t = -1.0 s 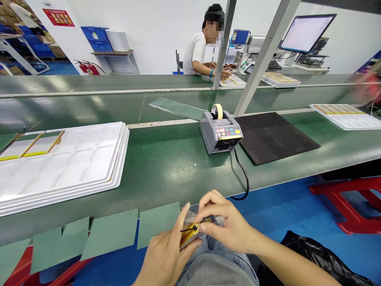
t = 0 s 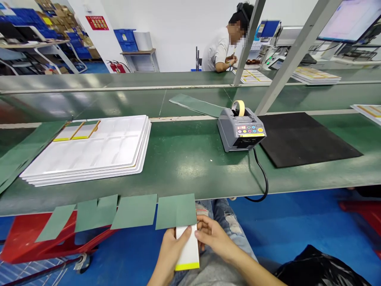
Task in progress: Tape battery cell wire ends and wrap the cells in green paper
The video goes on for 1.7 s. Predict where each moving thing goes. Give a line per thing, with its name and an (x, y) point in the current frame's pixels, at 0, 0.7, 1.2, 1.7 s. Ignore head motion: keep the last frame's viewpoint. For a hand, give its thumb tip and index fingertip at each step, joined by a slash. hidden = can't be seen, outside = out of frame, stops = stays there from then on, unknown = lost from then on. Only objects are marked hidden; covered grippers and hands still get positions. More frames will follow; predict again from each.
silver battery cell with yellow tape: (187, 245) (187, 244) (188, 244) (187, 233)
green paper piece: (185, 210) (185, 210) (185, 209) (199, 220)
left hand: (195, 225)/(191, 227) (194, 225)/(190, 228) (191, 220)/(186, 235) (190, 230)/(187, 208)
right hand: (194, 234)/(192, 222) (192, 232)/(191, 223) (191, 216)/(194, 225) (216, 219)/(213, 198)

